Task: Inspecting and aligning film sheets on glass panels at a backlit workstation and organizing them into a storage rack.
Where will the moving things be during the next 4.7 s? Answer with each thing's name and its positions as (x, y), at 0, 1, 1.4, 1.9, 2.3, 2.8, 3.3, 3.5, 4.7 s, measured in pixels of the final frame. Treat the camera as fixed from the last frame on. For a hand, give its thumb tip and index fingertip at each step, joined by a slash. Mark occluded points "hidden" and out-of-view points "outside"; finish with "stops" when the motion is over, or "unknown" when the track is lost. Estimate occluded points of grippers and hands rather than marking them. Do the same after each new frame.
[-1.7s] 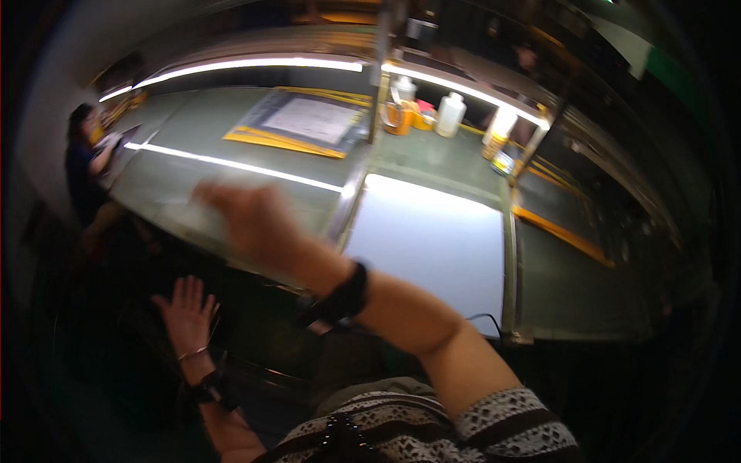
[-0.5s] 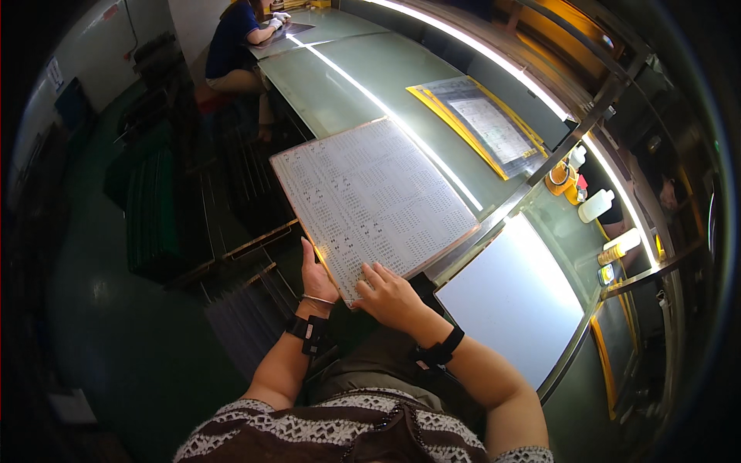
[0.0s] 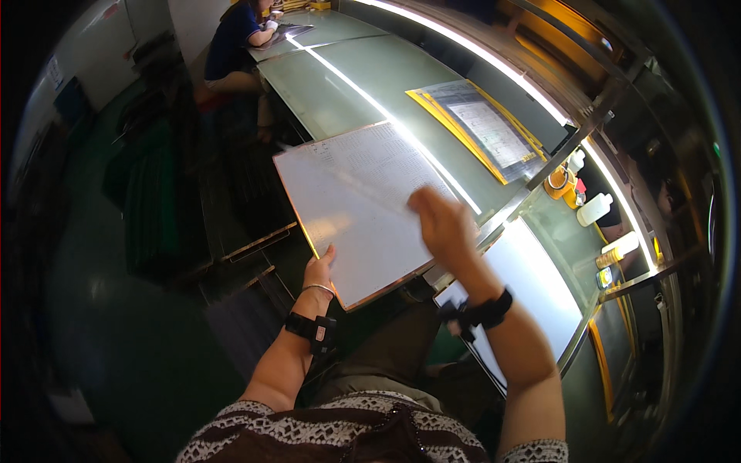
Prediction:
white copper-edged panel: (368, 211) (387, 197) stops
clear film with dense black pattern: (388, 174) (495, 312) (493, 313) (516, 312) (509, 308) (495, 312) stops
left hand: (335, 243)/(339, 242) (396, 279)/(394, 287) (462, 231)/(457, 235) (533, 208)/(532, 209) (520, 204)/(520, 205) (498, 227)/(495, 215) (494, 226)/(501, 212) (496, 225)/(502, 215) (489, 238)/(492, 214)
right hand: (426, 203)/(422, 205) (511, 428)/(514, 418) (491, 426)/(490, 422) (502, 415)/(501, 418) (504, 411)/(504, 415) (500, 419)/(502, 423) (504, 419)/(505, 423) (504, 421)/(506, 424) (502, 415)/(526, 396)

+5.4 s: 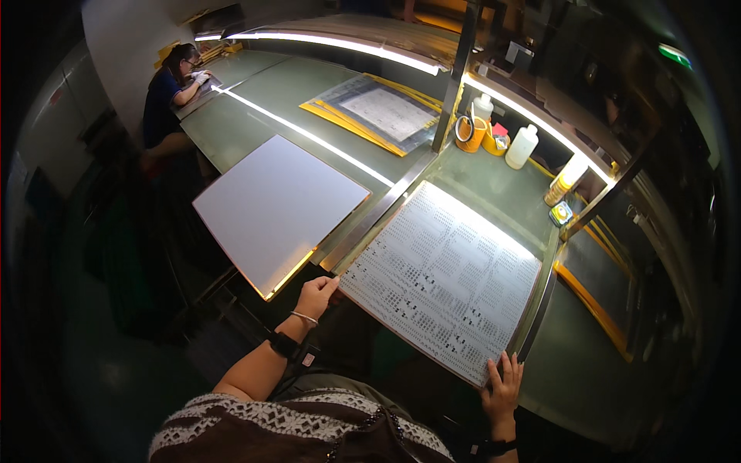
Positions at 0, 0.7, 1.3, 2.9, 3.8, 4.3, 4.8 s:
white copper-edged panel: (442, 281) (478, 237) hidden (457, 286) stops
white copper-edged panel: (280, 213) (280, 213) (264, 212) (251, 217) (133, 287) (182, 338) (214, 352)
clear film with sparse black markings: hidden hidden hidden (259, 209) (381, 246) (471, 272) (506, 254)
left hand: (335, 277)/(338, 290) (225, 190)/(203, 187) (268, 244)/(276, 238) (226, 254)/(250, 235) (140, 321)/(140, 316) (203, 365)/(200, 364) (244, 374)/(237, 370)
right hand: (482, 387)/(491, 364) (587, 208)/(587, 194) (398, 109)/(392, 108) (281, 253)/(286, 260) unknown

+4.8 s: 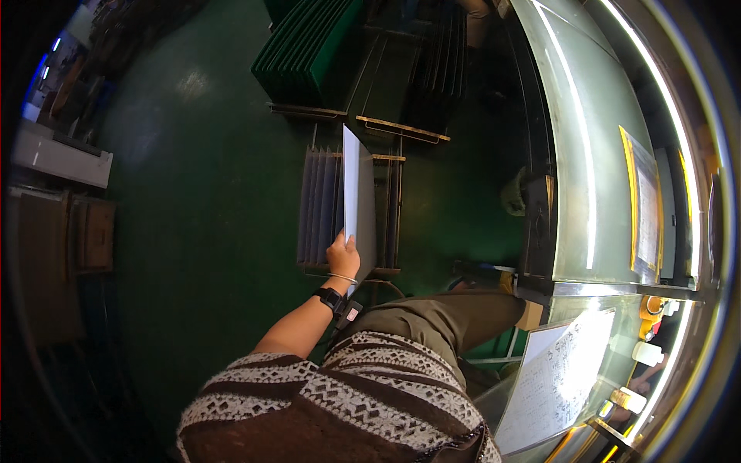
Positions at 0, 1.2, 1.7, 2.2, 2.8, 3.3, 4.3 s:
white copper-edged panel: (358, 203) (372, 188) (376, 185) hidden hidden hidden hidden
clear film with sparse black markings: (567, 376) (564, 375) (563, 375) (548, 379) (568, 389) (559, 390) (548, 377)
left hand: (351, 238)/(348, 228) (368, 228)/(366, 216) (372, 228)/(370, 216) (447, 256)/(435, 245) (559, 331)/(566, 326) (576, 309)/(580, 313) (598, 310)/(593, 304)
right hand: outside outside outside outside outside (476, 447)/(476, 452) (465, 443)/(468, 450)

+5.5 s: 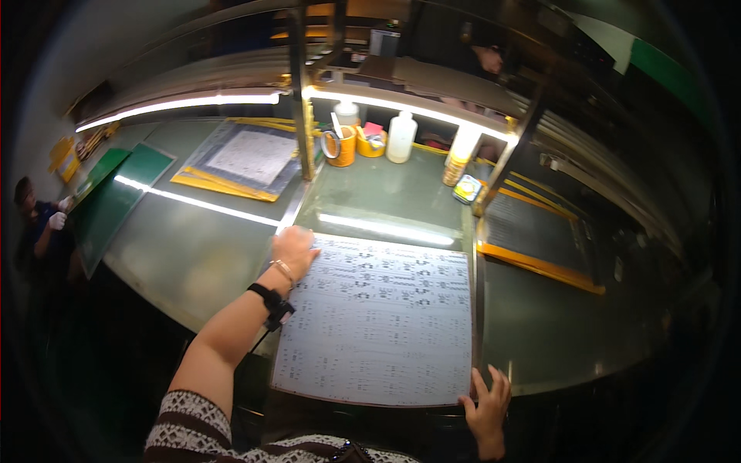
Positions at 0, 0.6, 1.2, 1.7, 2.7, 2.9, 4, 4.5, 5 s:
white copper-edged panel: (377, 321) (377, 321) (377, 321) (377, 326) (373, 323) (401, 210) hidden hidden hidden
clear film with sparse black markings: (377, 321) (377, 321) (377, 321) (377, 327) (375, 322) (402, 211) hidden hidden hidden
right hand: (466, 395)/(479, 373) (455, 278)/(461, 256) (462, 366)/(471, 334) (469, 416)/(479, 406) (492, 399)/(486, 371) (511, 355)/(524, 314) (275, 311)/(274, 311) (399, 358)/(398, 355) (382, 359)/(385, 356)

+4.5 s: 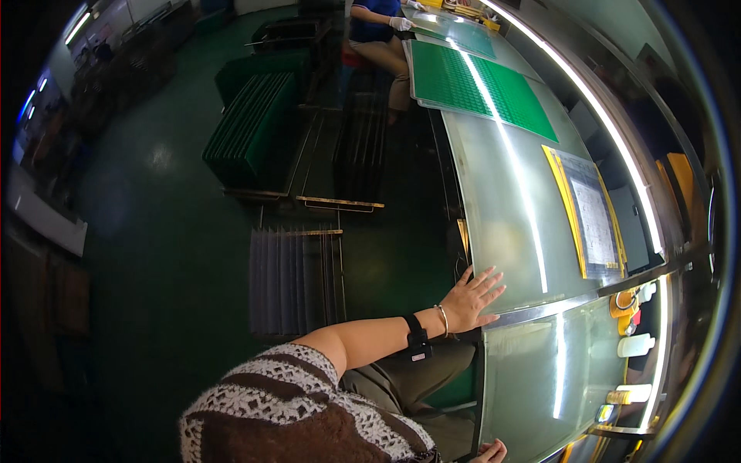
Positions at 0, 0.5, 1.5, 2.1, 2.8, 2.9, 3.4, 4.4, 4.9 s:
left hand: (493, 317)/(502, 286) (490, 312)/(498, 282) (488, 310)/(498, 282) (489, 311)/(499, 284) (465, 288)/(473, 269) (458, 282)/(469, 265) (409, 337)/(429, 333) (397, 353)/(411, 363) (398, 360)/(415, 366)
right hand: (498, 441)/(497, 438) (496, 432)/(496, 431) (495, 433)/(495, 432) (496, 435)/(496, 434) (490, 438)/(495, 437) outside outside stops

